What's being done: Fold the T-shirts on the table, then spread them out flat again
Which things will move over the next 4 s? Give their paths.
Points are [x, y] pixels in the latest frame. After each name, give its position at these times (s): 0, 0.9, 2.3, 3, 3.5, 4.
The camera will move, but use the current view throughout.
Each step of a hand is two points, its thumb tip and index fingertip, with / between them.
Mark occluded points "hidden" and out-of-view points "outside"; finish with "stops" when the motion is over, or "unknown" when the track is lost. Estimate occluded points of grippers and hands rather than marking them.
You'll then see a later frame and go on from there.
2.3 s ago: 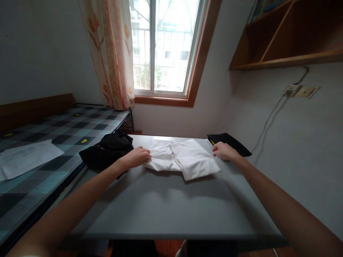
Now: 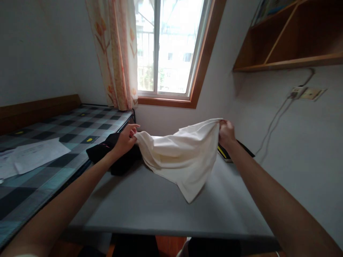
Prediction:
white T-shirt: [182, 155] hidden [127, 148] stops
black T-shirt: [238, 148] [231, 145] [185, 158] [182, 159] [181, 158] [189, 153]
right hand: [218, 118]/[215, 120] [221, 150]/[230, 145] [191, 157]/[184, 154] [192, 158]/[190, 158] [193, 130]/[194, 134] [218, 125]/[216, 130]

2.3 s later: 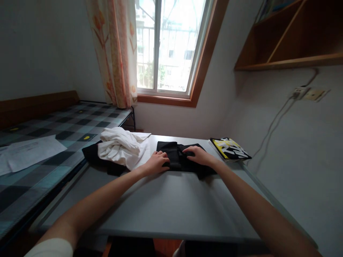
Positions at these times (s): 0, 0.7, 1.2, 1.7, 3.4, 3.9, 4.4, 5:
black T-shirt: [183, 158] [180, 159] [180, 158] [188, 154] [117, 139] stops
black T-shirt with yellow and white print: [230, 148] [230, 148] [230, 148] [230, 148] [190, 149] [187, 151] [187, 155] [177, 166]
left hand: [168, 167]/[169, 164] [164, 165]/[171, 163] [176, 172]/[183, 158] [146, 138]/[151, 133] [153, 148]/[154, 146] [170, 166]/[176, 157] [172, 163]/[175, 166] [172, 172]/[177, 164]
right hand: [189, 158]/[183, 154] [191, 158]/[189, 158] [193, 130]/[193, 133] [218, 125]/[216, 130] [187, 156]/[187, 155] [208, 142]/[205, 141] [187, 152]/[186, 149] [188, 137]/[190, 139]

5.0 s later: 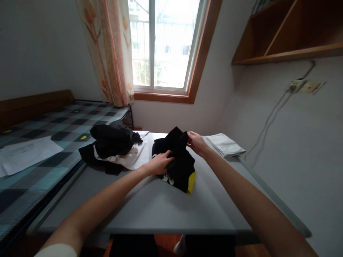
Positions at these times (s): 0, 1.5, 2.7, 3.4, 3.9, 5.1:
black T-shirt with yellow and white print: [176, 163] [117, 143] stops
off-white T-shirt: [225, 145] [225, 144] [183, 164] [184, 167] [182, 167] [175, 141]
left hand: [170, 168]/[176, 160] [110, 141]/[119, 132] [173, 169]/[172, 166] [170, 161]/[174, 162] [179, 152]/[180, 152] [163, 110]/[161, 112]
right hand: [185, 133]/[187, 135] [219, 152]/[223, 150] [195, 160]/[193, 156] [184, 156]/[189, 162] [182, 153]/[186, 159] [202, 118]/[201, 117]

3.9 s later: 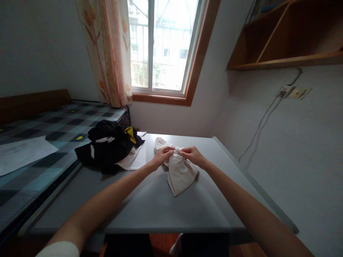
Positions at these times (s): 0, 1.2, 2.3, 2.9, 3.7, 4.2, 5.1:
off-white T-shirt: [178, 167] [171, 141] [113, 145] [113, 145] [113, 145] [113, 145] [145, 124]
left hand: [175, 152]/[176, 152] [160, 111]/[158, 113] [171, 154]/[174, 151] [173, 161]/[170, 151] [173, 161]/[170, 151] [169, 159]/[170, 153] [153, 107]/[151, 100]
right hand: [178, 153]/[182, 159] [197, 119]/[196, 118] [197, 150]/[195, 151] [189, 153]/[195, 147] unknown

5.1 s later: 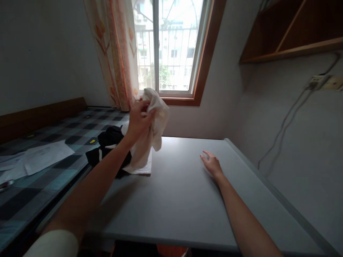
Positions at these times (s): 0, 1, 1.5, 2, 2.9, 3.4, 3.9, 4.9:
off-white T-shirt: [148, 128] [180, 160] [178, 155] [187, 160] [196, 161] [188, 166] [174, 148] [181, 155]
left hand: [155, 111]/[153, 103] [181, 153]/[181, 155] [176, 140]/[174, 144] [161, 133]/[160, 128] [170, 140]/[171, 136] [184, 154]/[186, 150] [159, 131]/[162, 132] [169, 163]/[179, 157]
right hand: [201, 155]/[202, 151] [193, 156]/[201, 148] [200, 153]/[200, 143] [218, 150]/[222, 145] [221, 149]/[220, 150] [194, 157]/[190, 152] unknown

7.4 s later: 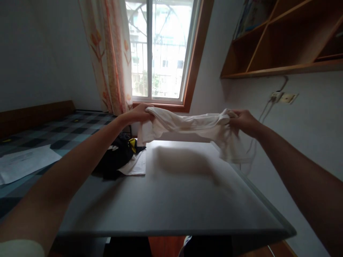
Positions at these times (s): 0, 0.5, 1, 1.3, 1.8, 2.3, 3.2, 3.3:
off-white T-shirt: [190, 127] [199, 171] [188, 192] [185, 190] [184, 181] [182, 178] [188, 179] [188, 178]
left hand: [155, 115]/[156, 114] [162, 119]/[161, 119] unknown

